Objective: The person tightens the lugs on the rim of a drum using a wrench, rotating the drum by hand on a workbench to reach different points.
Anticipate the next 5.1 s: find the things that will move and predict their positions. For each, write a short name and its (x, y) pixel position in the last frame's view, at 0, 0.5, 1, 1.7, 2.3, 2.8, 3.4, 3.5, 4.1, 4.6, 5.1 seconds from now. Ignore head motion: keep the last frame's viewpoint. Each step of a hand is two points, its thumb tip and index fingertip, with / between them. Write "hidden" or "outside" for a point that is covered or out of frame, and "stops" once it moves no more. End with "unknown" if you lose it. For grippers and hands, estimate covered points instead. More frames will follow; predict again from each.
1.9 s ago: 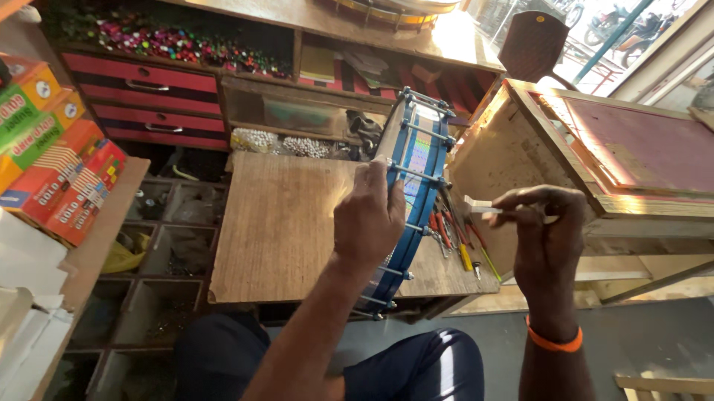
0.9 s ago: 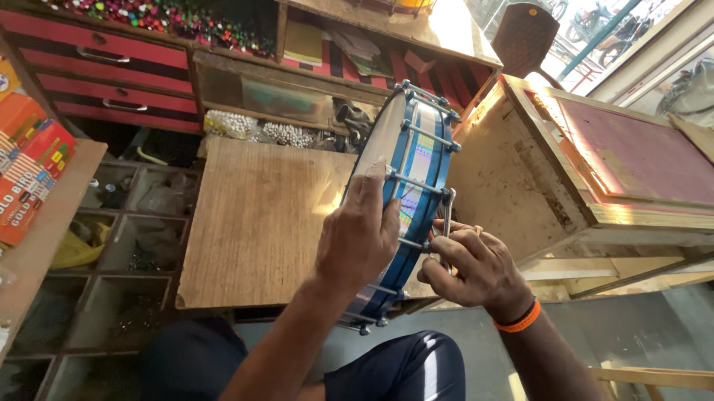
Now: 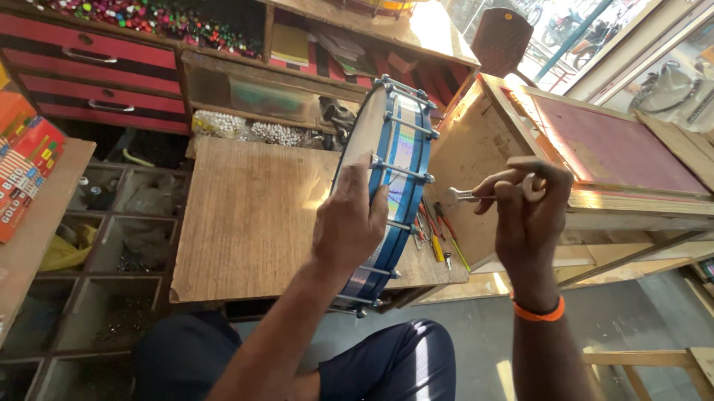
silver open-end wrench: (494, 195) (448, 198) (434, 196) (504, 147) (439, 201) (449, 180) (497, 147) (503, 157) (435, 203) (438, 190) (448, 148)
right hand: (507, 181)/(517, 170) (446, 213)/(452, 215) (422, 229)/(439, 221) (538, 128)/(521, 136) (430, 231)/(438, 232) (456, 172)/(452, 184) (548, 113)/(535, 118) (541, 140)/(534, 148) (417, 245)/(429, 239) (418, 233)/(437, 217) (476, 97)/(457, 117)

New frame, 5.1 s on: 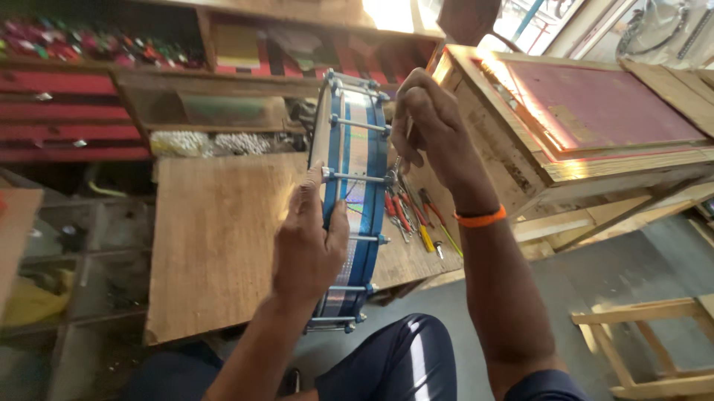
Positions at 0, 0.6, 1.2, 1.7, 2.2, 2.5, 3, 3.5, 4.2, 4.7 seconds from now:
blue snare drum: (353, 198) (353, 217) (362, 205) (348, 212) (355, 209) (361, 208) (360, 213) (358, 209) (353, 205) (357, 199)
silver open-end wrench: (400, 150) (402, 290) (386, 332) (386, 329) (385, 329) (385, 325) (402, 307) (430, 205) (397, 213) (401, 148)
left hand: (342, 202)/(320, 164) (329, 190)/(326, 168) (315, 205)/(319, 188) (319, 182)/(323, 165) (319, 179)/(324, 163) (328, 188)/(324, 168) (351, 194)/(330, 181) (349, 194)/(327, 182) (345, 194)/(323, 179) (346, 194)/(327, 174)
right hand: (419, 91)/(406, 115) (401, 287)/(387, 279) (383, 301)/(372, 291) (386, 285)/(370, 278) (385, 289)/(370, 275) (386, 288)/(370, 279) (404, 275)/(389, 270) (442, 212)/(441, 214) (381, 248)/(388, 240) (402, 97)/(393, 105)

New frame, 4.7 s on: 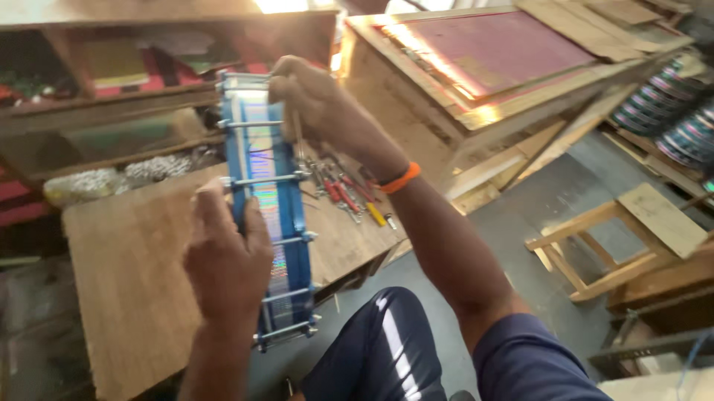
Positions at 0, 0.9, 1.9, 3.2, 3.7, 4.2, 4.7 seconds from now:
silver open-end wrench: (298, 136) (322, 196) (293, 143) (308, 191) (299, 135) (354, 157) (319, 198)
right hand: (281, 82)/(276, 93) (331, 199)/(333, 198) (272, 78)/(271, 104) (312, 244)/(311, 216) (278, 75)/(273, 100) (369, 148)/(375, 141) (322, 228)/(322, 227)

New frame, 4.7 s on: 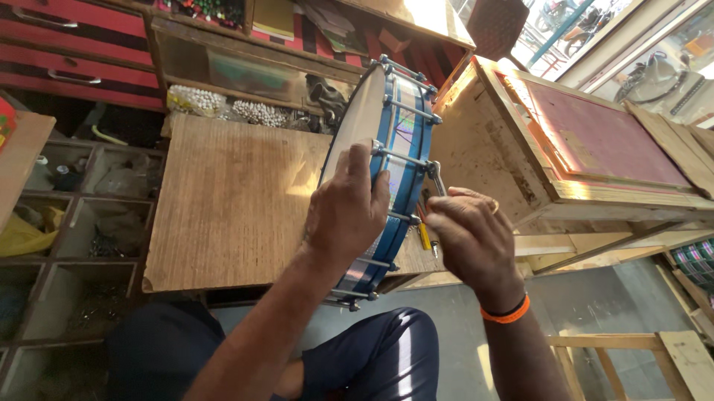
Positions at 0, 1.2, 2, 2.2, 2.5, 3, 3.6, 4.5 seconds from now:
blue snare drum: (387, 178) (383, 181) (372, 194) (372, 195) (375, 197) (378, 186) (383, 187) (379, 175)
silver open-end wrench: (442, 194) (502, 169) (367, 330) (366, 327) (368, 329) (369, 324) (368, 323) (446, 246)
left hand: (385, 174)/(369, 146) (379, 170)/(361, 144) (343, 198)/(346, 185) (340, 208)/(343, 196) (344, 209)/(346, 196) (371, 225)/(349, 210) (376, 218)/(353, 204) (370, 205)/(350, 198)
right hand: (429, 220)/(434, 219) (549, 146)/(525, 157) (367, 297)/(363, 281) (365, 297)/(361, 277) (369, 298)/(362, 280) (369, 296)/(365, 288) (368, 299)/(361, 285) (454, 256)/(461, 257)

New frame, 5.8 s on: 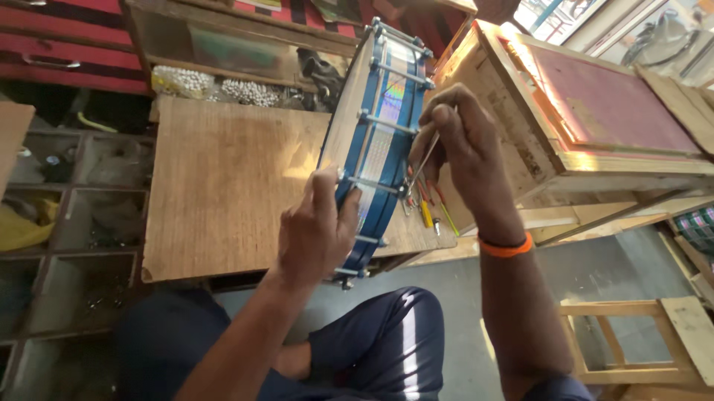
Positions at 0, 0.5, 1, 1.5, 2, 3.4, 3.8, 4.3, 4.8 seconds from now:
blue snare drum: (374, 150) (359, 142) (367, 138) (371, 131) (365, 148) (363, 136) (361, 133) (367, 152) (363, 155)
silver open-end wrench: (424, 159) (445, 196) (418, 189) (444, 144) (486, 155) (415, 183) (428, 174) (424, 144) (460, 187)
left hand: (357, 191)/(336, 173) (367, 162)/(346, 147) (369, 158)/(348, 142) (371, 158)/(352, 141) (369, 157)/(348, 143) (370, 158)/(350, 138) (368, 172)/(348, 150) (368, 192)/(348, 173) (367, 190)/(346, 173)
right hand: (449, 108)/(437, 119) (465, 216)/(466, 218) (402, 225)/(408, 226) (465, 106)/(459, 115) (521, 127)/(521, 120) (397, 199)/(401, 201) (463, 145)/(442, 143) (441, 68)/(428, 87) (483, 141)/(480, 132)

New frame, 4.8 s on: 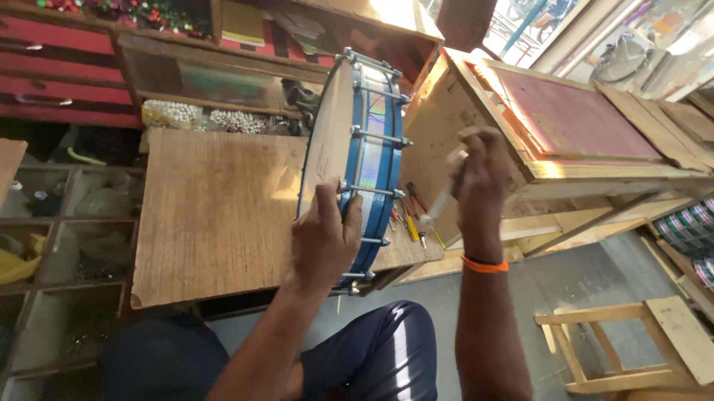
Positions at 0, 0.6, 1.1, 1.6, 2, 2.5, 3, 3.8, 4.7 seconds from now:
blue snare drum: (355, 167) (361, 157) (358, 149) (355, 150) (353, 147) (360, 148) (353, 157) (361, 183) (358, 171)
silver open-end wrench: (443, 195) (339, 369) (400, 259) (426, 178) (406, 176) (419, 156) (428, 142) (365, 309) (368, 283)
left hand: (359, 198)/(339, 183) (357, 162)/(338, 147) (355, 155)/(335, 141) (359, 158)/(340, 142) (358, 157)/(339, 142) (359, 163)/(342, 148) (355, 165)/(335, 148) (358, 155)/(333, 136) (327, 160)/(333, 145)
right hand: (461, 153)/(458, 145) (330, 365)/(327, 361) (416, 255)/(410, 248) (435, 190)/(440, 190) (399, 206)/(403, 204) (435, 150)/(432, 150) (463, 123)/(459, 121) (359, 284)/(353, 271) (375, 248)/(362, 244)

